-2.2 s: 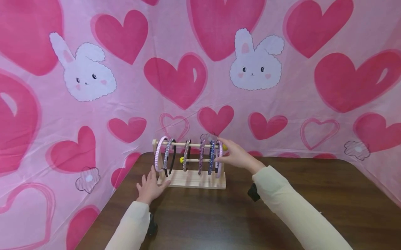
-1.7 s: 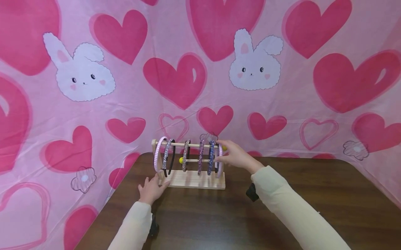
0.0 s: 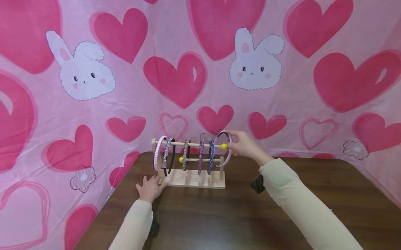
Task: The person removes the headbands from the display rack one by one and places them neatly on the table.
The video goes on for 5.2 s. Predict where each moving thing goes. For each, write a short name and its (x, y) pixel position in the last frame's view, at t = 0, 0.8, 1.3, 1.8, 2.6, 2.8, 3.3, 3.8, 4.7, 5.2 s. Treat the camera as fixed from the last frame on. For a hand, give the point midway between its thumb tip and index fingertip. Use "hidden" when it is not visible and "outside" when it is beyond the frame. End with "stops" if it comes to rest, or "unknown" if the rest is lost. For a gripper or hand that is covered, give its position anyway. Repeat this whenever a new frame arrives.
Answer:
light pink ribbed headband: (223, 149) (243, 143) (256, 153) (258, 164) (255, 169) (256, 170) (252, 170) stops
right hand: (227, 139) (255, 133) (269, 148) (270, 163) (259, 180) (256, 180) (251, 178) (242, 152) (214, 144) (209, 146)

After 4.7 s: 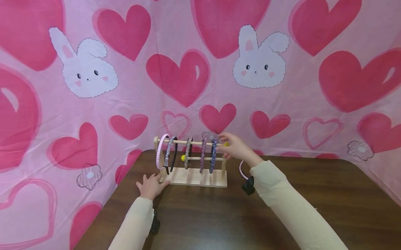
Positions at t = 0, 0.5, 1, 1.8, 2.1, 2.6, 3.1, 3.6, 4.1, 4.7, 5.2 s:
blue beaded black headband: (214, 156) (214, 156) (214, 155) (227, 147) (234, 144) (257, 141) (278, 149) (288, 162) (291, 171) (289, 172) (289, 173)
right hand: (216, 143) (211, 145) (212, 144) (231, 134) (242, 130) (272, 128) (293, 141) (303, 158) (306, 170) (303, 178) (303, 178)

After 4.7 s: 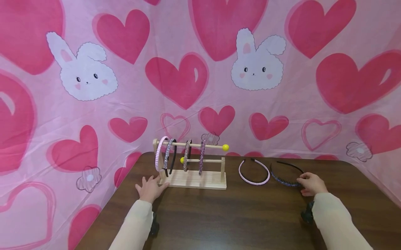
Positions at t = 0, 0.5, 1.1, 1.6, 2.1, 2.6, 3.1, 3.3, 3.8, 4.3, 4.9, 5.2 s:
purple beaded black headband: (202, 158) (202, 158) (202, 158) (202, 158) (202, 158) (202, 158) (202, 158) (202, 158) (203, 157) (204, 154) (215, 141) (228, 137)
right hand: (302, 179) (302, 179) (284, 148) (254, 136) (237, 131) (217, 133) (204, 140) (202, 142) (199, 145) (203, 141) (222, 129) (236, 126)

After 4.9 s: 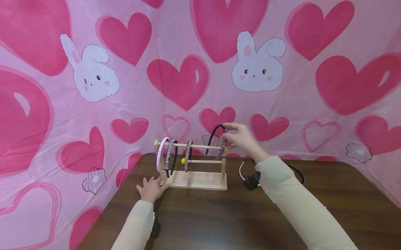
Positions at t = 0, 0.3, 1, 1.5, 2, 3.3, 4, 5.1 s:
purple beaded black headband: (216, 142) (229, 138) (263, 137) (284, 143) (312, 157) (329, 177) (325, 177) (322, 176)
right hand: (222, 130) (237, 127) (276, 126) (300, 135) (330, 154) (349, 186) (337, 187) (319, 168)

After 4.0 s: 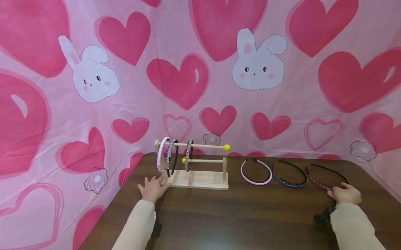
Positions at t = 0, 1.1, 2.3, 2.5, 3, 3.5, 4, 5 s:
champagne beaded black headband: (189, 156) (189, 156) (189, 156) (189, 156) (189, 156) (189, 156) (189, 155) (197, 149)
right hand: (340, 186) (322, 167) (230, 119) (220, 122) (201, 132) (189, 142) (184, 145) (195, 139)

